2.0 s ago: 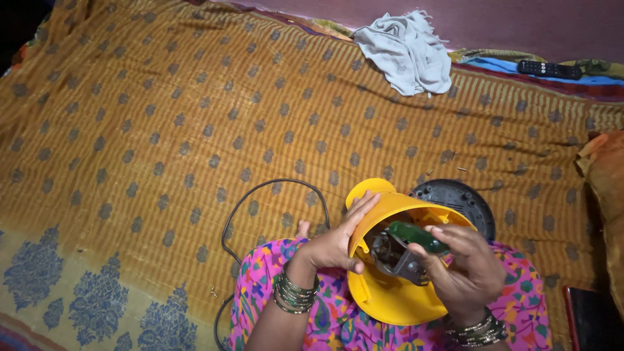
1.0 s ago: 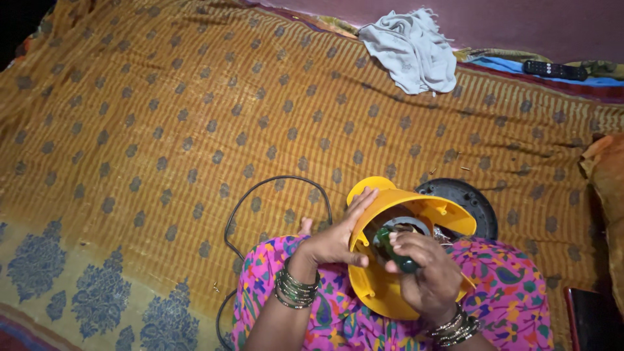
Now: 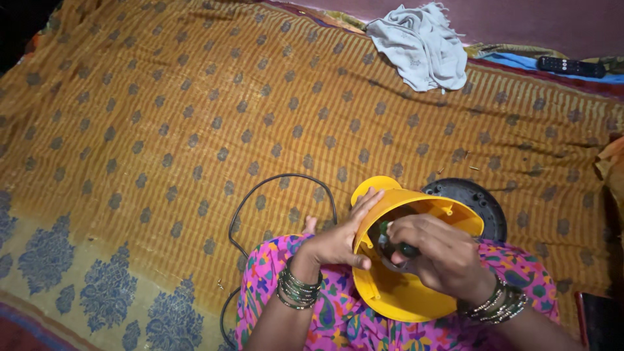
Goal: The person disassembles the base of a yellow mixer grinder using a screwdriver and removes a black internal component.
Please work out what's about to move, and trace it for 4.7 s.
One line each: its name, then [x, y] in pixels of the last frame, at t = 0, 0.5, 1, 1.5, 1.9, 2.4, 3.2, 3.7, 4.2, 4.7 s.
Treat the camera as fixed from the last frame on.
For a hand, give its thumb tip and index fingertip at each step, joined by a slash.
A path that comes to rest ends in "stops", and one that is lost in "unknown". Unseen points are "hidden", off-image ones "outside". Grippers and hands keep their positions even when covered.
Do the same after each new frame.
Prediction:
green-handled screwdriver: [398, 243] [395, 234] [405, 238] [390, 238] [420, 237] [420, 240] [417, 244] [417, 245] [415, 244] [402, 244]
right hand: [395, 250]/[397, 236] [403, 244]/[402, 230] [404, 245]/[412, 232] [412, 257]/[399, 254] [427, 242]/[442, 232] [426, 247]/[443, 237] [420, 252]/[435, 244] [420, 254]/[438, 245] [420, 252]/[434, 244] [401, 260]/[415, 251]

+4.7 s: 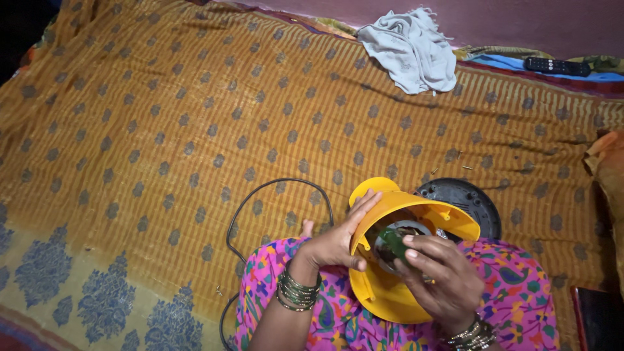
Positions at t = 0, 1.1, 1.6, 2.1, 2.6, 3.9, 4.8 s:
green-handled screwdriver: [398, 246] [398, 232] [405, 242] [395, 243] [413, 245] [404, 252] [394, 234]
right hand: [397, 261]/[411, 252] [415, 245]/[409, 234] [412, 250]/[414, 239] [392, 250]/[405, 237] [406, 254]/[438, 241] [400, 264]/[418, 254] [413, 251]/[410, 241]

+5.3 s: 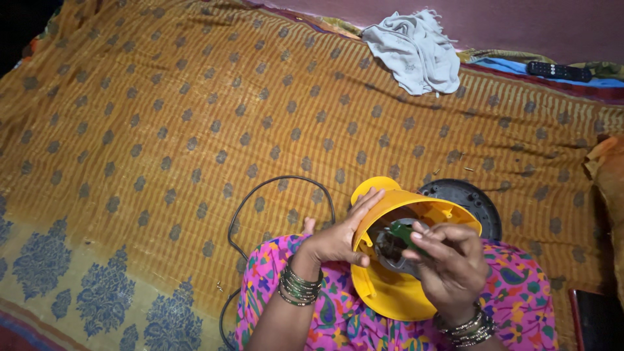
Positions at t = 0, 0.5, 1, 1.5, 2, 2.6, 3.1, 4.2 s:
green-handled screwdriver: [406, 236] [401, 233] [393, 239] [399, 239] [403, 235] [404, 237] [403, 237] [415, 242]
right hand: [403, 249]/[416, 236] [415, 249]/[413, 238] [408, 258]/[403, 251] [416, 258]/[407, 253] [427, 254]/[415, 245] [435, 258]/[417, 249] [423, 256]/[416, 253] [423, 263]/[423, 257]

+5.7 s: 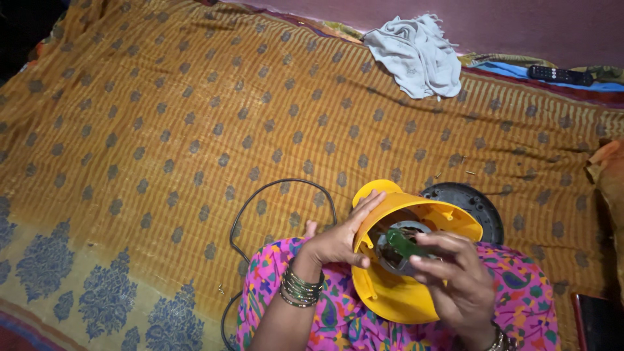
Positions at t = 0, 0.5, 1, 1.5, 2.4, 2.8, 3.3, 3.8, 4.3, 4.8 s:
right hand: [414, 273]/[416, 260] [420, 271]/[409, 268] [419, 271]/[418, 268] [417, 273]/[417, 266] [412, 272]/[415, 263] [424, 263]/[418, 255] [422, 267]/[413, 260] [421, 268]/[411, 263] [421, 265]/[416, 261] [428, 260]/[432, 259]

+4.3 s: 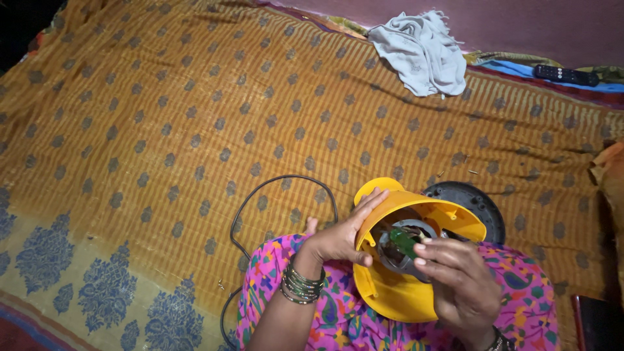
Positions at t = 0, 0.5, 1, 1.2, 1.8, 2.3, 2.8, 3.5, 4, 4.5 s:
green-handled screwdriver: [407, 244] [421, 246] [426, 245] [427, 248] [423, 249] [409, 245] [420, 248] [427, 248] stops
right hand: [425, 265]/[420, 261] [432, 260]/[436, 259] [431, 263]/[444, 260] [432, 264]/[445, 261] [434, 262]/[438, 260] [429, 263]/[423, 262] [424, 266]/[430, 265] [432, 264]/[441, 265] stops

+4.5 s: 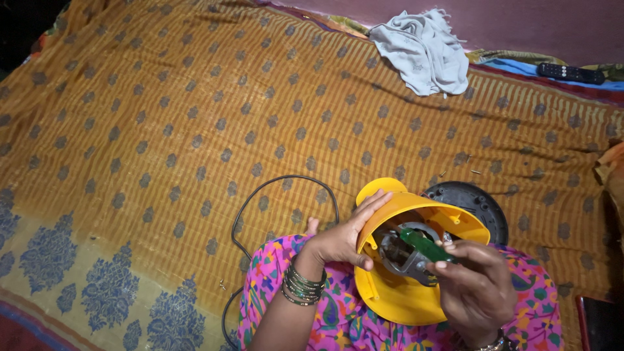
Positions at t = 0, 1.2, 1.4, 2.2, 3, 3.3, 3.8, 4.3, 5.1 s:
green-handled screwdriver: [425, 247] [425, 250] [425, 250] [424, 249] [419, 256] stops
right hand: [431, 261]/[441, 263] [425, 264]/[441, 264] [427, 265]/[442, 264] [423, 262]/[445, 259] [417, 276]/[429, 275] [418, 277]/[431, 275] [418, 272]/[441, 270] [423, 273]/[435, 274] [432, 271]/[428, 273]

